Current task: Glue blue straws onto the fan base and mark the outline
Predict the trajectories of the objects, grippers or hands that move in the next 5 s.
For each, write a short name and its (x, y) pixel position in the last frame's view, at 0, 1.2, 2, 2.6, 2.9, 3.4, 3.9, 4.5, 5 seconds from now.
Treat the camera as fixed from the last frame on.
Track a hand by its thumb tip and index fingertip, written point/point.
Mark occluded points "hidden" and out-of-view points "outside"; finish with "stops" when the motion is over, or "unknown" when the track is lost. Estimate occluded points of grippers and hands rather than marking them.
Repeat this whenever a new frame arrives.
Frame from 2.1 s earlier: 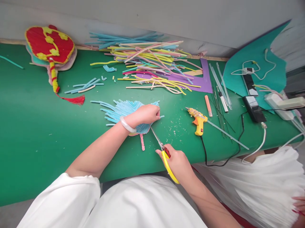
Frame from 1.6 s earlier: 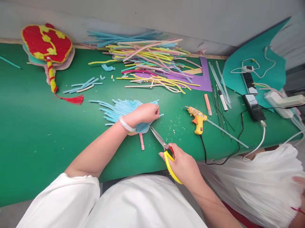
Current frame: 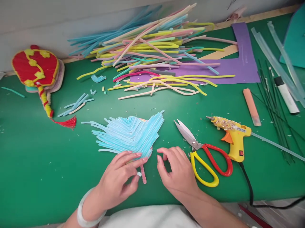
short light blue pipe cleaner piece: (137, 172) (141, 166) (130, 171) (139, 174) (139, 173) (139, 173) (139, 172) (139, 172) (134, 171)
left hand: (133, 171)/(137, 177) (136, 165)/(143, 168) (130, 171)/(132, 175) (137, 174)/(139, 179) (137, 174)/(141, 176) (137, 173)/(142, 173) (136, 173)/(143, 174) (136, 173)/(143, 173) (131, 172)/(134, 177)

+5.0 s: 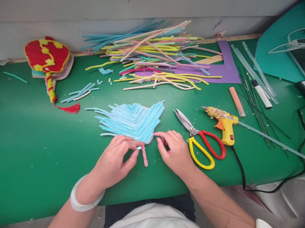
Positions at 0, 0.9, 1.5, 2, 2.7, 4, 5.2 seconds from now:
short light blue pipe cleaner piece: (138, 148) (141, 144) (141, 144) (143, 147) (144, 147) (135, 143) (146, 148)
left hand: (135, 150)/(139, 151) (138, 148)/(140, 148) (139, 148)/(141, 148) (140, 150)/(145, 149) (140, 150)/(145, 150) (133, 145)/(136, 145) (141, 149)/(147, 150)
right hand: (160, 138)/(155, 137) (149, 143)/(153, 134) (149, 142)/(153, 134) (159, 140)/(155, 136) (159, 140)/(154, 136) (165, 135)/(159, 134) (159, 139)/(153, 137)

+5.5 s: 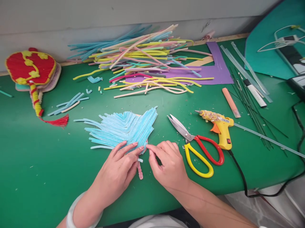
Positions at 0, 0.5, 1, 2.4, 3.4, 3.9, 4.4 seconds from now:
short light blue pipe cleaner piece: (140, 160) (140, 160) (140, 160) (92, 163) (113, 214) (116, 187) (117, 159)
left hand: (134, 162)/(140, 163) (134, 162)/(140, 162) (134, 161)/(141, 161) (92, 158)/(87, 160) (97, 211)/(108, 208) (98, 189)/(101, 189) (103, 159)/(106, 160)
right hand: (153, 150)/(147, 147) (154, 149)/(147, 147) (153, 150)/(146, 147) (162, 149)/(154, 143) (124, 214)/(120, 219) (130, 184)/(130, 188) (131, 150)/(124, 150)

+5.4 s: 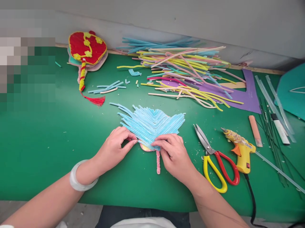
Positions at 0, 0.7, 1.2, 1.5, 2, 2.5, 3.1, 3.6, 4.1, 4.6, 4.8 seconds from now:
left hand: (135, 140)/(135, 142) (136, 139)/(135, 142) (136, 139)/(135, 142) (135, 140)/(134, 142) (136, 142)/(136, 139) (128, 134)/(129, 133) (130, 134)/(134, 135) (127, 133)/(132, 136) (132, 136)/(138, 138) stops
right hand: (162, 146)/(152, 146) (163, 145)/(153, 144) (162, 147)/(151, 149) (162, 147)/(151, 149) (154, 150)/(150, 147) (163, 148)/(151, 145) (161, 149)/(152, 144) stops

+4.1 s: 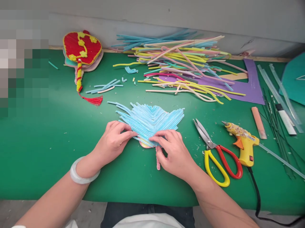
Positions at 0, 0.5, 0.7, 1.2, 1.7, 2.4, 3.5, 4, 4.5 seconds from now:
short light blue pipe cleaner piece: (142, 142) (143, 142) (143, 142) (143, 142) (148, 145) (146, 146) (146, 149) stops
left hand: (130, 134)/(137, 135) (132, 133)/(138, 135) (131, 132)/(138, 135) (129, 134)/(136, 137) (139, 139)/(142, 139) (134, 140)/(142, 142) (139, 143)/(143, 145) (142, 142)/(142, 145) (140, 145)/(145, 147)

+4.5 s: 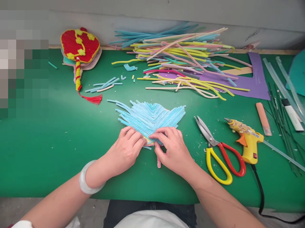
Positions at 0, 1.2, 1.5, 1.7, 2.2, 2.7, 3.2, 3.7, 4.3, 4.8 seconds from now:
yellow hot glue gun: (249, 137) (249, 137) (249, 137) (249, 137) (249, 137) (249, 137) (249, 138) (248, 137) (304, 132) (268, 137)
left hand: (140, 143)/(145, 146) (146, 140)/(147, 143) (146, 140)/(147, 142) (139, 137)/(142, 138) (134, 132)/(134, 133) (133, 132)/(135, 132) (132, 132)/(135, 133) (128, 132)/(135, 135) (126, 138)/(137, 136) (133, 149)/(137, 135)
right hand: (158, 142)/(151, 138) (160, 143)/(150, 139) (156, 142)/(150, 139) (156, 142)/(151, 139) (156, 141)/(151, 138) (160, 141)/(155, 137) (243, 144)/(256, 151) (239, 147)/(250, 149) (268, 143)/(274, 140) (230, 145)/(223, 143)

